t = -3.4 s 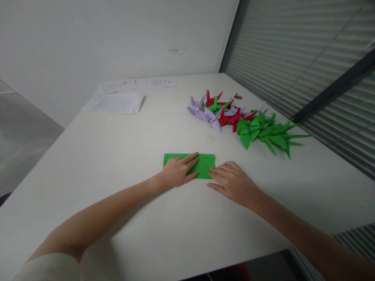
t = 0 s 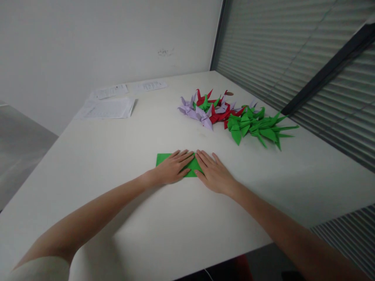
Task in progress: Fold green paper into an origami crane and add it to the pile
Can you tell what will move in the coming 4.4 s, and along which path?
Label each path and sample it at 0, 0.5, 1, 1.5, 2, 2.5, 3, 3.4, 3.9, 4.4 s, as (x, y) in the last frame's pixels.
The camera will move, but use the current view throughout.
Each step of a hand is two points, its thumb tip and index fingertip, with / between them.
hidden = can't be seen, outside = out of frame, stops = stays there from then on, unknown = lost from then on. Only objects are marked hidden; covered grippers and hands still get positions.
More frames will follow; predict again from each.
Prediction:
green origami paper: (183, 165) (183, 165) (184, 166) (184, 160) (185, 154) (187, 150) (184, 159) (184, 157) (186, 157) (189, 154)
left hand: (190, 171)/(196, 156) (189, 176)/(195, 157) (189, 172)/(191, 154) (178, 155)/(182, 145) (184, 169)/(185, 161) (184, 151)/(185, 151) (185, 153)/(185, 153) (180, 146)/(181, 152) (171, 138)/(170, 149) (179, 146)/(182, 156)

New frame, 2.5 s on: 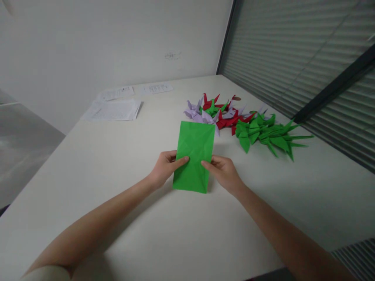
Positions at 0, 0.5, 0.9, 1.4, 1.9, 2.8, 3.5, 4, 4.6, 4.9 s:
green origami paper: (194, 157) (190, 167) (190, 164) (192, 165) (196, 162) (186, 143) (203, 147) (206, 146) (201, 151) (201, 151)
left hand: (191, 158)/(191, 158) (191, 160)/(191, 160) (186, 153)/(187, 158) (178, 144)/(176, 156) (186, 153)/(188, 163) (186, 155)/(182, 155) (187, 156)/(188, 163) (177, 150)/(182, 162) (170, 143)/(167, 157) (170, 143)/(165, 158)
right hand: (201, 163)/(198, 164) (199, 163)/(211, 174) (199, 163)/(209, 174) (200, 162)/(212, 171) (204, 159)/(212, 169) (206, 155)/(208, 159) (199, 159)/(204, 165) (203, 157)/(210, 165) (200, 162)/(207, 170) (200, 163)/(207, 170)

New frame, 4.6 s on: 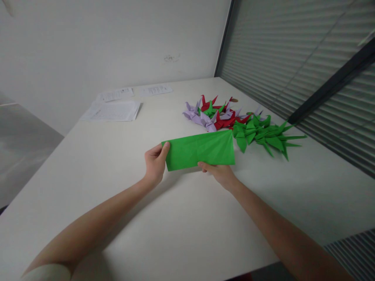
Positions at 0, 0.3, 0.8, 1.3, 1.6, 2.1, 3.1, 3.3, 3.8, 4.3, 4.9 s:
green origami paper: (199, 151) (199, 151) (198, 150) (198, 156) (199, 157) (195, 159) stops
right hand: (198, 162)/(204, 170) (198, 162)/(205, 169) (224, 143)/(221, 148) (218, 145)/(225, 155) (220, 144)/(225, 153) (217, 146)/(225, 159) (219, 144)/(225, 157) (219, 144)/(226, 157) (220, 145)/(228, 157) (220, 145)/(227, 157) (217, 148)/(219, 156)

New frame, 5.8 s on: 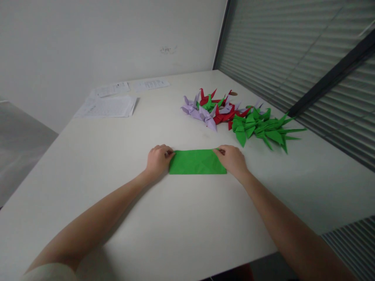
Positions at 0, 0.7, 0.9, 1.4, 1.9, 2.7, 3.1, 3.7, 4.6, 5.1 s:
green origami paper: (196, 162) (195, 163) (195, 163) (195, 163) (195, 163) (194, 163) (193, 163) (194, 163) (196, 171) (195, 179)
left hand: (173, 153)/(173, 154) (171, 155)/(178, 156) (172, 155)/(178, 156) (178, 161)/(184, 157) (186, 170)/(188, 157) (187, 174)/(185, 161) (186, 174)/(191, 159) (186, 174)/(190, 159) (200, 181)/(204, 165) (200, 176)/(203, 159)
right hand: (214, 150)/(216, 157) (214, 152)/(216, 155) (214, 152)/(216, 155) (214, 152)/(217, 153) (215, 152)/(210, 150) (177, 173)/(184, 155) (185, 177)/(197, 155) (180, 189)/(187, 162) (213, 165)/(214, 156) (212, 170)/(214, 171)

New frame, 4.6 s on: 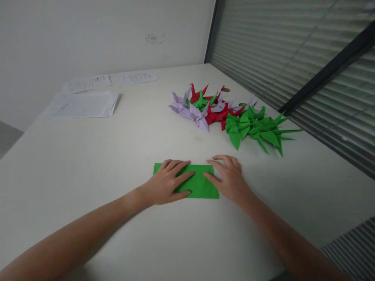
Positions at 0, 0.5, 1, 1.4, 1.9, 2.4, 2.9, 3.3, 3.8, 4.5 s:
green origami paper: (186, 180) (185, 191) (184, 190) (186, 186) (187, 186) (186, 187) (187, 189) (187, 188) (186, 186) (187, 182)
left hand: (190, 193)/(195, 173) (190, 187)/(194, 166) (189, 185)/(192, 167) (184, 179)/(183, 171) (183, 180)/(185, 170) (187, 169)/(185, 175) (185, 169)/(187, 176) (186, 169)/(186, 176) (184, 167)/(183, 172) (189, 177)/(192, 165)
right hand: (205, 172)/(206, 161) (204, 178)/(206, 180) (203, 179)/(204, 176) (198, 161)/(199, 162) (200, 169)/(202, 163) (201, 160)/(202, 164) (203, 159)/(203, 161) (204, 158)/(203, 160) stops

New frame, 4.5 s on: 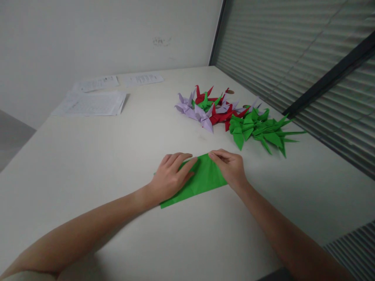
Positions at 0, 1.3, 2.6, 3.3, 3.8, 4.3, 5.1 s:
left hand: (194, 174)/(197, 163) (205, 202)/(213, 183) (206, 206)/(216, 189) (205, 205)/(216, 187) (206, 206)/(218, 187) (194, 220)/(207, 194) (181, 235)/(192, 200)
right hand: (209, 154)/(207, 156) (207, 157)/(207, 158) (209, 158)/(209, 155) (218, 201)/(214, 186) (220, 193)/(212, 188) (218, 190)/(215, 191) (200, 206)/(196, 196)

